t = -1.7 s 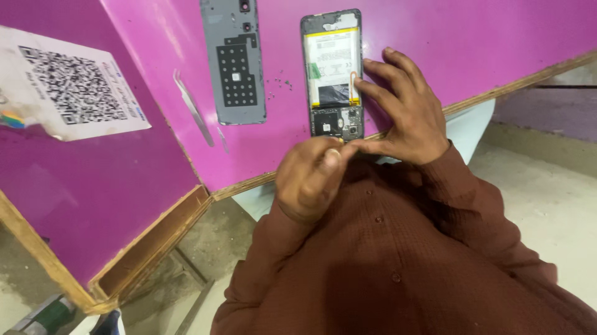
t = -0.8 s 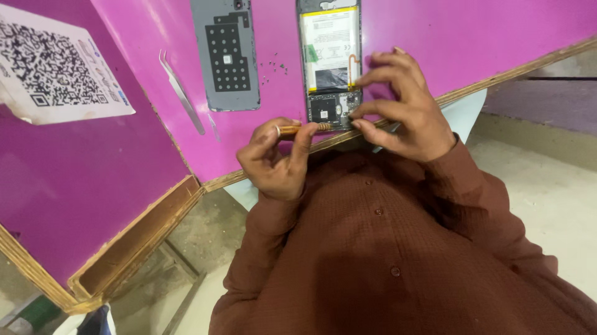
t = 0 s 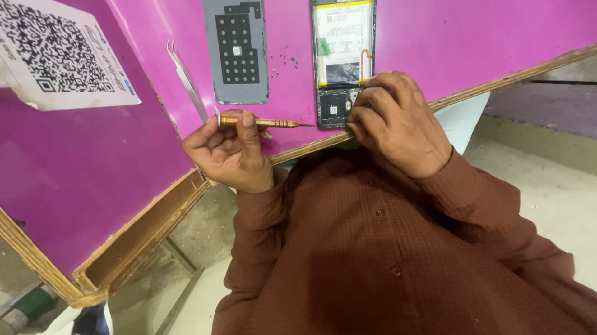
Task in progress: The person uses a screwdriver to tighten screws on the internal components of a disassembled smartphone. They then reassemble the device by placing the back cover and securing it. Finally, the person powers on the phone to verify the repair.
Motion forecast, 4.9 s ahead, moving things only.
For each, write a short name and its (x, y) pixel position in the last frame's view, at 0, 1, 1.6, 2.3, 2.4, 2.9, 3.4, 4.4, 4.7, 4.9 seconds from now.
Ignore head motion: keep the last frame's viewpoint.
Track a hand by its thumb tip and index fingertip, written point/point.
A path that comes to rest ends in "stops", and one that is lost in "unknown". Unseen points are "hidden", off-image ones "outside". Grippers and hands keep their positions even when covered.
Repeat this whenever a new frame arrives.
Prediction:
gold precision screwdriver: (263, 122) (260, 126) (315, 121) (336, 121) (335, 121) (351, 111) (368, 99) hidden hidden hidden
left hand: (245, 116)/(214, 122) (242, 119)/(213, 123) (314, 127)/(282, 121) (343, 129)/(317, 130) (343, 130)/(317, 130) (377, 112)/(372, 100) (378, 110)/(365, 95) (369, 107)/(380, 97) (372, 110)/(360, 103) (374, 113)/(377, 88)
right hand: (350, 122)/(357, 113) (296, 73)/(301, 62) (355, 135)/(363, 92) (352, 128)/(360, 89) (351, 128)/(359, 89) (355, 126)/(360, 81) (355, 125)/(361, 85) (359, 110)/(360, 95) (359, 116)/(359, 93) (357, 120)/(361, 92)

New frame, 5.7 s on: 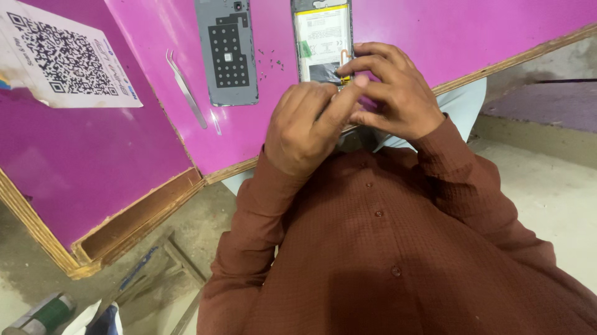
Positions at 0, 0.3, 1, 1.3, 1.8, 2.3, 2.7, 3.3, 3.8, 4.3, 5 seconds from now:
gold precision screwdriver: hidden hidden (340, 119) (333, 106) (311, 105) (251, 108) (247, 104) (237, 103) (232, 102) (213, 91) (195, 63)
opened smartphone with exposed battery: (324, 56) (325, 57) (325, 56) (323, 55) (325, 55) (325, 53) (324, 51) (322, 49) (322, 49) (324, 46) (322, 44)
left hand: (357, 103)/(363, 72) (350, 105)/(356, 78) (348, 109)/(351, 86) (329, 115)/(331, 88) (321, 107)/(295, 90) (256, 106)/(224, 98) (248, 102)/(219, 92) (238, 101)/(210, 93) (232, 101)/(203, 94) (219, 99)/(210, 99) (206, 75)/(202, 79)
right hand: (345, 120)/(345, 95) (343, 122)/(343, 93) (344, 120)/(344, 95) (349, 108)/(347, 100) (348, 109)/(349, 102) (344, 107)/(348, 99) (337, 102)/(345, 88) (317, 85)/(330, 76) (306, 49)/(304, 45) (333, 123)/(339, 70) (333, 121)/(340, 68)

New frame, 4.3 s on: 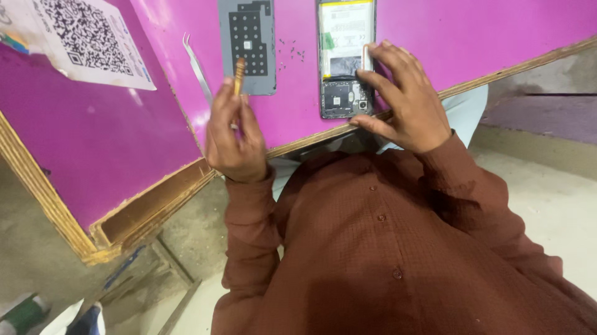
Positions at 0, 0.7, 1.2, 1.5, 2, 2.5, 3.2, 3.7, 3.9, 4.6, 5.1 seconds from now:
gold precision screwdriver: (237, 86) (219, 57) (223, 52) (225, 64) (219, 59) (210, 47) (209, 44) (215, 64) (212, 60) outside outside
opened smartphone with exposed battery: (347, 50) (345, 48) (347, 48) (348, 61) (349, 66) (349, 64) (349, 59) (349, 57) stops
left hand: (242, 94)/(234, 93) (229, 70)/(225, 73) (238, 69)/(218, 63) (227, 80)/(220, 82) (220, 61)/(210, 63) (218, 57)/(214, 51) (223, 51)/(212, 43) (227, 63)/(199, 45) (219, 67)/(174, 66) outside outside
right hand: (351, 126)/(361, 74) (350, 124)/(362, 72) (351, 121)/(362, 71) (352, 111)/(363, 56) (352, 109)/(361, 56) (353, 104)/(365, 55) (352, 99)/(365, 51) (352, 94)/(365, 48) (353, 92)/(365, 49) (356, 89)/(367, 50) (355, 85)/(365, 49)

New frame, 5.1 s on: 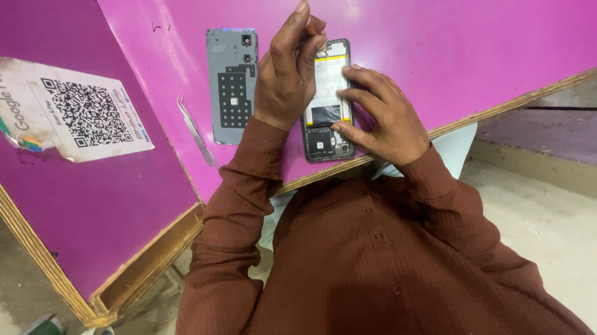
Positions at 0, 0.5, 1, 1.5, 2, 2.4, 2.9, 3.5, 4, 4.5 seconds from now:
gold precision screwdriver: (313, 31) (320, 38) (318, 35) (316, 32) (314, 29) (333, 32) hidden hidden (322, 24) (322, 35)
left hand: (321, 38)/(301, 9) (329, 42)/(313, 14) (338, 37)/(326, 12) (333, 43)/(340, 17) (324, 35)/(309, 19) (342, 40)/(340, 11) (325, 33)/(324, 5) (333, 38)/(323, 8) (332, 35)/(326, 8) (336, 37)/(328, 10)

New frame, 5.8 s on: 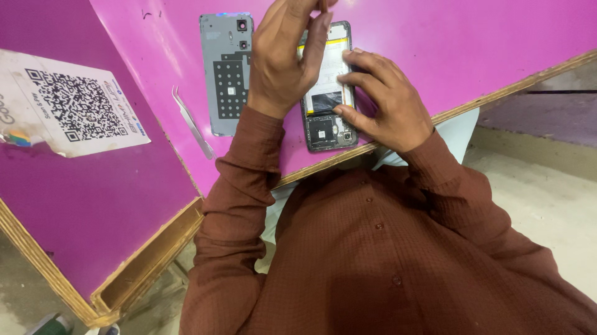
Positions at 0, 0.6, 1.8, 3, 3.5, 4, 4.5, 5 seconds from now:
gold precision screwdriver: (324, 7) (302, 15) (281, 27) (280, 30) (270, 28) (262, 24) (257, 23) (231, 14)
opened smartphone with exposed battery: (328, 87) (331, 91) (334, 102) (333, 105) (334, 103) (340, 105) (347, 105) (355, 100)
left hand: (331, 17)/outside (314, 11)/outside (302, 17)/outside (299, 19)/outside (290, 13)/outside (279, 8)/outside (279, 4)/outside outside
right hand: (334, 113)/(342, 82) (353, 67)/(359, 49) (353, 56)/(351, 41) (339, 65)/(347, 59) (347, 57)/(350, 47) (338, 45)/(342, 38) (334, 46)/(341, 33) (314, 68)/(305, 53)

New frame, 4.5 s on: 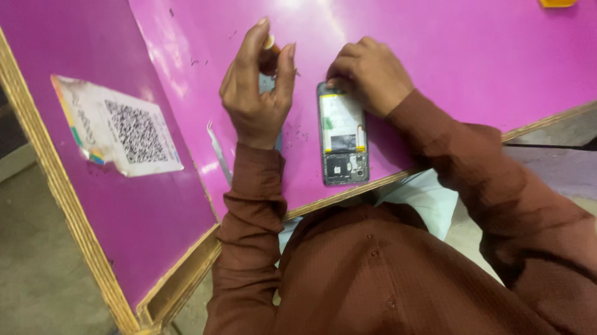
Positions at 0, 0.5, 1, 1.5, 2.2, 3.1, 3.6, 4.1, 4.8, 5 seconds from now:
gold precision screwdriver: (275, 49) (259, 39) (249, 34) hidden hidden (214, 113) (226, 121) (218, 114) stops
opened smartphone with exposed battery: (342, 133) (349, 129) (349, 129) (305, 155) (328, 125) (328, 113) (331, 113) (330, 113) (332, 124) (334, 132)
left hand: (290, 44)/(263, 20) (270, 28)/(243, 5) (244, 24)/outside (184, 116)/(184, 107) (231, 74)/(216, 68) (214, 94)/(212, 86) (224, 63)/(213, 65) (386, 207)/(370, 178) (345, 184)/(340, 159) (342, 189)/(344, 171)
right hand: (330, 85)/(334, 77) (314, 100)/(307, 90) (305, 113)/(295, 95) (329, 210)/(315, 154) (331, 177)/(336, 132) (346, 171)/(345, 128) (344, 164)/(347, 126) (346, 162)/(347, 122) (353, 178)/(352, 143) (360, 196)/(354, 160)

